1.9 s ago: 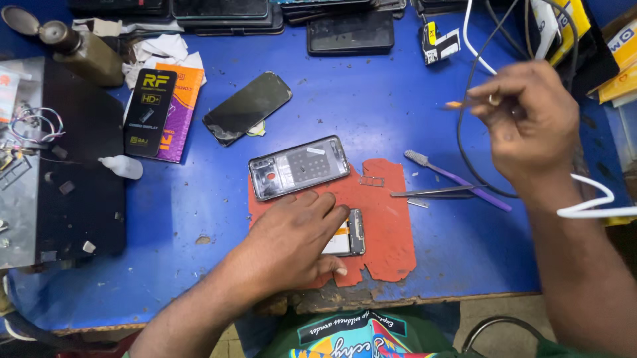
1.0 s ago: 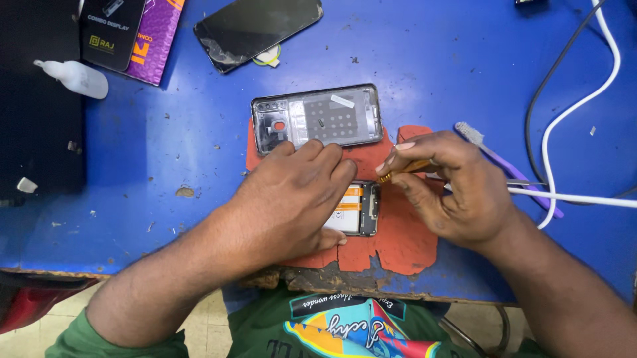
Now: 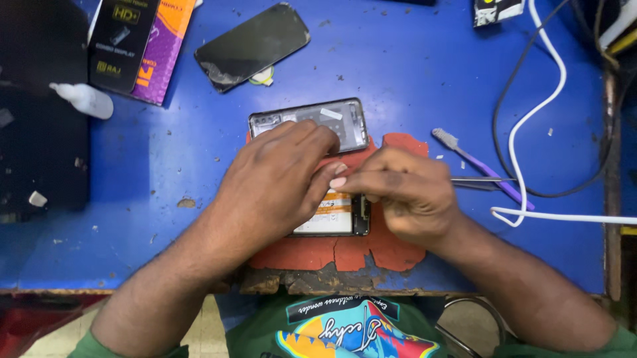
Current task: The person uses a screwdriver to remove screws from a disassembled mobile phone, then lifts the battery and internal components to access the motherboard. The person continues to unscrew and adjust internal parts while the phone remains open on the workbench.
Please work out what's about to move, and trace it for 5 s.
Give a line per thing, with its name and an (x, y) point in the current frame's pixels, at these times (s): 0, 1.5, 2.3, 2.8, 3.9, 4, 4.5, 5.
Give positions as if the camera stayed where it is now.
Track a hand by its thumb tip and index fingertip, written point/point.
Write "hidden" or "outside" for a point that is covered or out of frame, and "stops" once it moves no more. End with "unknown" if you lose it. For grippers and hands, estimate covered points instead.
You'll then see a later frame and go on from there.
gold precision screwdriver: hidden hidden (363, 180) (372, 175) (392, 172) (392, 166) (386, 177) (386, 175)
left hand: (340, 171)/(327, 151) (327, 178)/(334, 169) (324, 181)/(335, 174) (326, 182)/(336, 176) (334, 193)/(336, 186) stops
right hand: (385, 195)/(343, 183) (372, 190)/(336, 181) (372, 177)/(355, 152) (373, 172)/(358, 146) (388, 172)/(382, 146) (390, 167)/(388, 137) (384, 180)/(386, 154) (381, 178)/(383, 152)

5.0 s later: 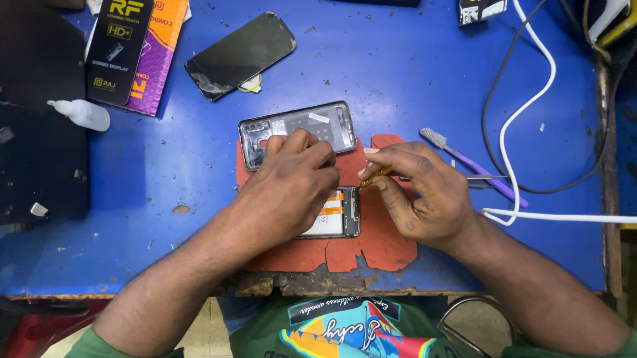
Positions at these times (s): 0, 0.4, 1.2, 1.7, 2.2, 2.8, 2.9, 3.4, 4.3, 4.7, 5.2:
gold precision screwdriver: (378, 174) (362, 186) hidden hidden hidden (360, 187) (366, 183) (356, 194) hidden hidden hidden
left hand: (328, 191)/(331, 183) (331, 192)/(333, 185) (334, 194)/(339, 181) (332, 189)/(340, 179) (334, 186)/(338, 180) (338, 188)/(334, 184) (340, 194)/(337, 184) (328, 183)/(331, 176) (326, 190)/(335, 180) stops
right hand: (374, 177)/(374, 152) (362, 186)/(360, 163) (380, 185)/(347, 174) (372, 192)/(343, 177) (376, 186)/(347, 172) (384, 185)/(353, 167) (382, 182)/(368, 160) (364, 193)/(357, 166) (377, 214)/(333, 211) (360, 205)/(333, 200) (368, 209)/(328, 200)

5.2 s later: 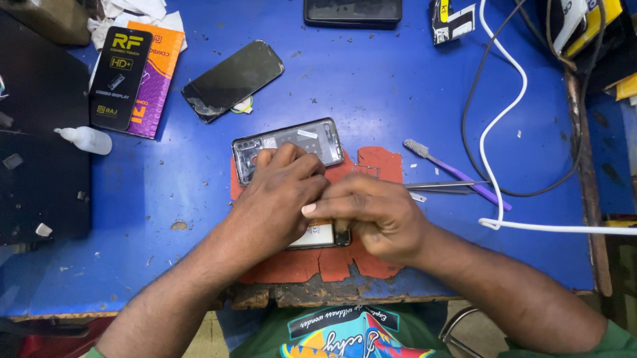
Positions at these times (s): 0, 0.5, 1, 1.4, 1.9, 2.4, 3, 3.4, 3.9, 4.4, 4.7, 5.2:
left hand: (313, 207)/(325, 189) (310, 208)/(321, 196) (313, 206)/(317, 192) (306, 207)/(321, 191) (303, 208)/(320, 193) (323, 206)/(322, 195) (317, 202)/(321, 192) (305, 195)/(318, 192) (309, 197)/(319, 191) (308, 196)/(318, 190) (309, 199)/(318, 190) (312, 202)/(319, 197)
right hand: (356, 220)/(315, 212) (342, 221)/(315, 211) (350, 215)/(312, 217) (343, 214)/(311, 211) (351, 214)/(310, 213) (359, 208)/(335, 191) (358, 204)/(344, 184) (359, 211)/(335, 200) (368, 219)/(326, 219) (376, 222)/(326, 217) (374, 230)/(327, 219) (358, 218)/(326, 207)

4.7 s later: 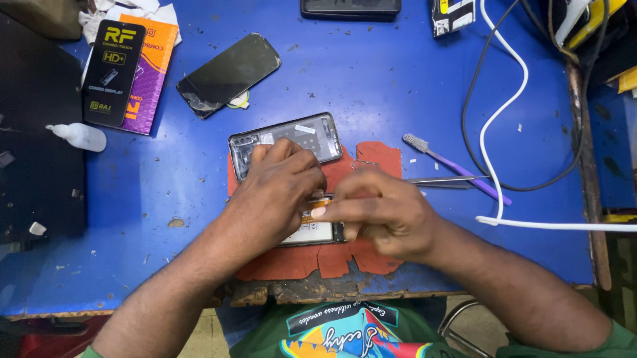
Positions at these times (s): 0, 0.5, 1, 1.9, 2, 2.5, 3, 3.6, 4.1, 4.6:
gold precision screwdriver: hidden hidden hidden (343, 208) (337, 211) (335, 218) (331, 224) hidden hidden hidden
opened phone body with battery: (309, 225) (308, 225) (307, 226) (303, 222) (292, 223) stops
left hand: (308, 196)/(318, 187) (311, 199)/(318, 194) (316, 209)/(317, 197) (308, 194)/(312, 188) (299, 182)/(304, 177) (273, 154)/(278, 155) (283, 151)/(276, 155) (306, 179)/(301, 174) (303, 177)/(301, 173) (306, 152)/(297, 148)
right hand: (374, 227)/(326, 216) (358, 215)/(326, 204) (369, 208)/(324, 203) (350, 207)/(335, 186) (348, 213)/(329, 192) (352, 213)/(328, 197) (340, 233)/(318, 234) (363, 230)/(317, 233) (344, 242)/(313, 240) (365, 241)/(310, 255)

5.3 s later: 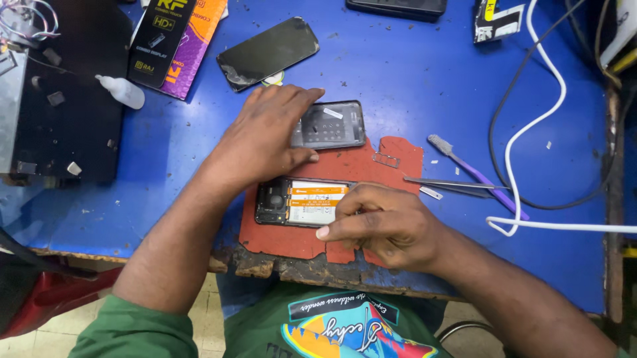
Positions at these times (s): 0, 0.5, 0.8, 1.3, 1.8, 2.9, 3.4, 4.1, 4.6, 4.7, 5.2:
phone back cover: (320, 124) (350, 102) (340, 93) stops
left hand: (312, 161)/(318, 91) (340, 128)/(356, 63) (297, 110)/(315, 111) (295, 97)/(291, 103) (329, 196)/(336, 180) (332, 174)/(329, 167) (323, 173)/(331, 171) (326, 178)/(335, 172) (326, 188)/(330, 181) stops
right hand: (353, 233)/(322, 233) (347, 232)/(328, 218) (363, 229)/(326, 217) (384, 228)/(337, 212) (372, 201)/(353, 183) (371, 209)/(339, 197) (378, 221)/(340, 212) (381, 225)/(332, 217) (373, 212)/(332, 205) (379, 222)/(335, 209) (371, 221)/(331, 211)

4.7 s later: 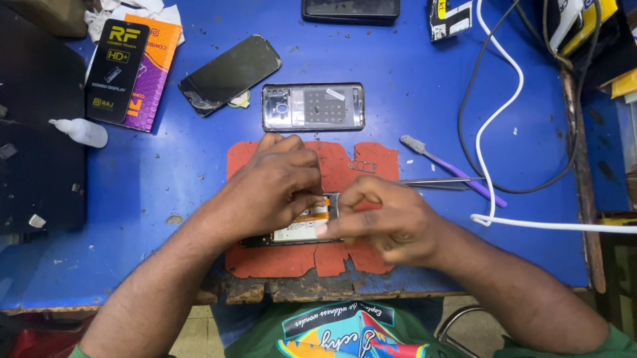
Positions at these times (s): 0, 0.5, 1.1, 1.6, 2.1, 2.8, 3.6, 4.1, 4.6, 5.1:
gold precision screwdriver: hidden hidden hidden (424, 154) (384, 168) (378, 166) (343, 203) (341, 205) hidden hidden
opened phone body with battery: (299, 225) (298, 226) (298, 228) (294, 219) (294, 219) (319, 216) (313, 190) (314, 189) (315, 189) (318, 185)
left hand: (313, 205)/(315, 198) (316, 207)/(313, 196) (325, 212)/(330, 205) (331, 129)/(327, 126) (327, 110)/(328, 106) (310, 248)/(318, 191) (311, 218)/(315, 164) (312, 218)/(318, 162) (313, 216)/(318, 163) (314, 208)/(322, 161)
right hand: (371, 232)/(326, 228) (364, 233)/(322, 232) (371, 210)/(343, 201) (415, 153)/(434, 136) (389, 163)/(398, 149) (388, 163)/(394, 150) (352, 202)/(351, 185) (350, 204)/(347, 189) (361, 206)/(321, 206) (349, 215)/(311, 212)

